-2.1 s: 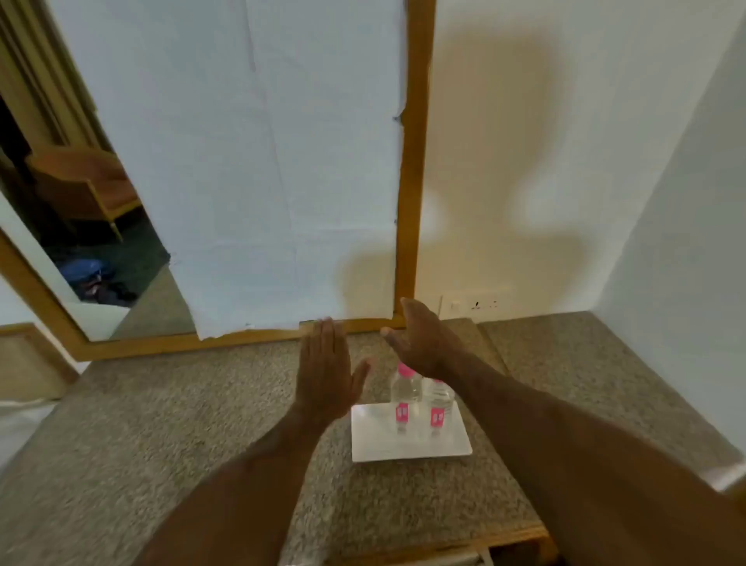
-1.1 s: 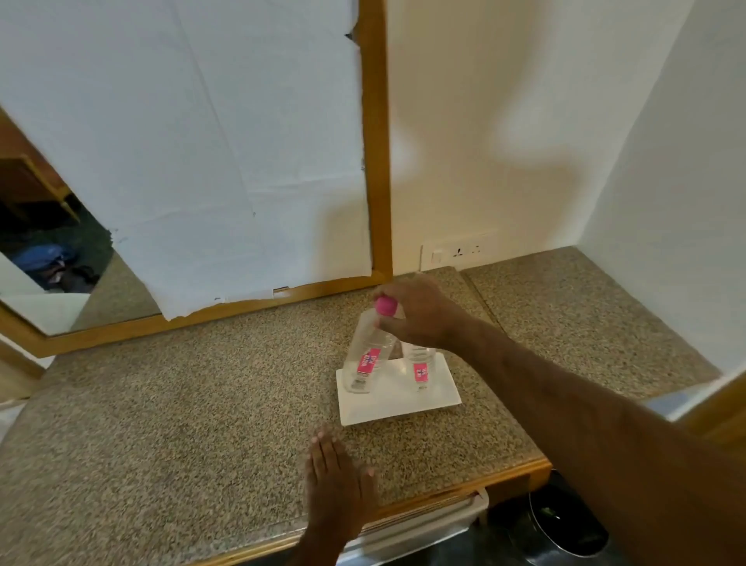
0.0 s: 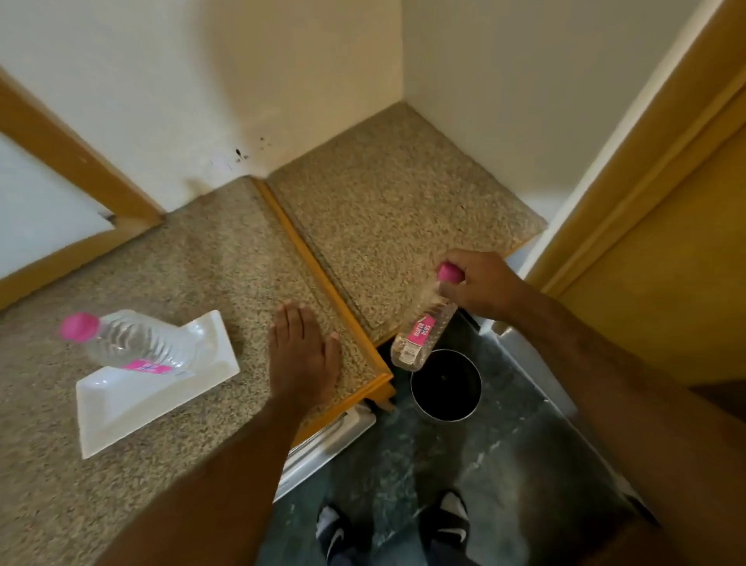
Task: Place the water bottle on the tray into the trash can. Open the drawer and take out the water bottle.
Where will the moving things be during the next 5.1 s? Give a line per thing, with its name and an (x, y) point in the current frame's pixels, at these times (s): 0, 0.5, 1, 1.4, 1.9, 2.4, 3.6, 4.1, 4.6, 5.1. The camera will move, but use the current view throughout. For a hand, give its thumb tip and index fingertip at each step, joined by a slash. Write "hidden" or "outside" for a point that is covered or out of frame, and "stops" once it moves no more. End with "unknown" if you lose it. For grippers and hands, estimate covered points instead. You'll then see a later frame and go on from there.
clear water bottle with pink cap: (424, 323) (438, 383) (426, 390) (426, 379) (416, 393) stops
white mini fridge door: (326, 450) (326, 450) (326, 450) (326, 450) (326, 450) (289, 468) (293, 527) (325, 553) (328, 536) (328, 536)
clear water bottle with pink cap: hidden hidden hidden hidden hidden hidden (290, 476) (290, 476) (337, 483) (343, 479)
left hand: (331, 336)/(305, 310) (331, 333)/(302, 305) (332, 332)/(302, 303) (326, 333)/(299, 308) (239, 539)/(242, 502) (225, 534)/(212, 513) outside (288, 560)/(289, 545) (339, 477)/(348, 460) (351, 467)/(353, 460)
right hand: (438, 294)/(439, 283) (439, 374)/(440, 367) (425, 393)/(428, 381) (402, 406)/(405, 393) (277, 490)/(281, 473) (256, 498)/(260, 483) (302, 553)/(307, 537) (342, 542)/(355, 544) (342, 514)/(348, 496) (357, 481)/(367, 473)

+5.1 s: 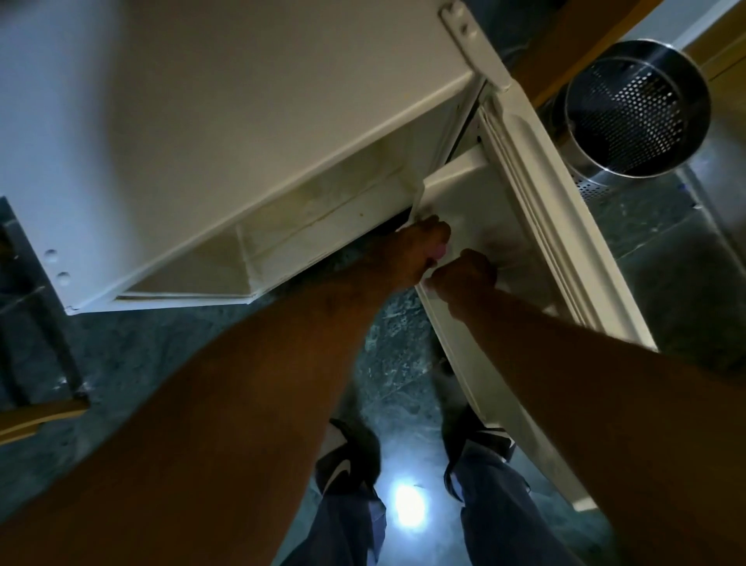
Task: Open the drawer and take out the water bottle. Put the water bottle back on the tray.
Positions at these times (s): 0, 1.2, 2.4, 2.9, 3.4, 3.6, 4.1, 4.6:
white mini fridge door: (542, 274) (542, 274) (384, 322) (268, 283) hidden hidden hidden hidden
clear water bottle with pink cap: (434, 253) outside hidden hidden hidden hidden hidden hidden
clear water bottle with pink cap: hidden outside (454, 346) (329, 315) hidden hidden hidden hidden
left hand: (434, 246)/(432, 239) outside/(709, 82) unknown
right hand: (436, 274)/(449, 266) outside (472, 346)/(435, 291) (328, 324)/(300, 262) unknown

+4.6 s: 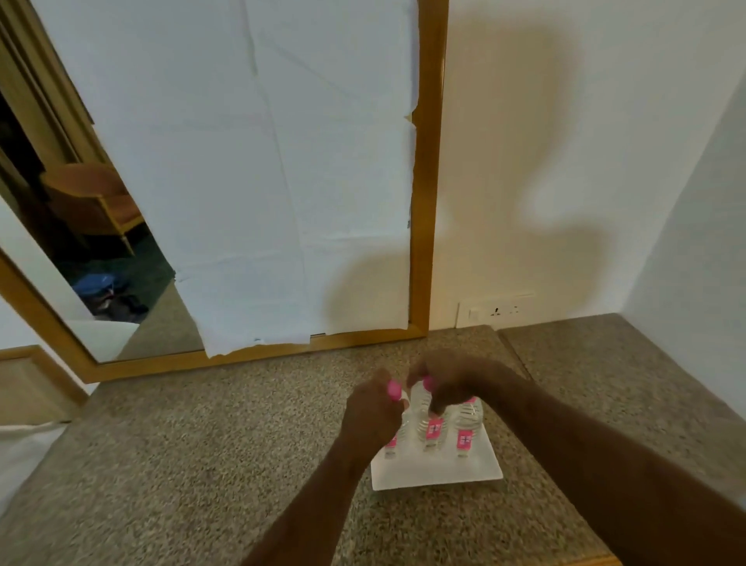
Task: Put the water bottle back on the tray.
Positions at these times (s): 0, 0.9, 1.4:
right hand: (433, 409)/(410, 386) (439, 426)/(422, 399) (437, 419)/(422, 391)

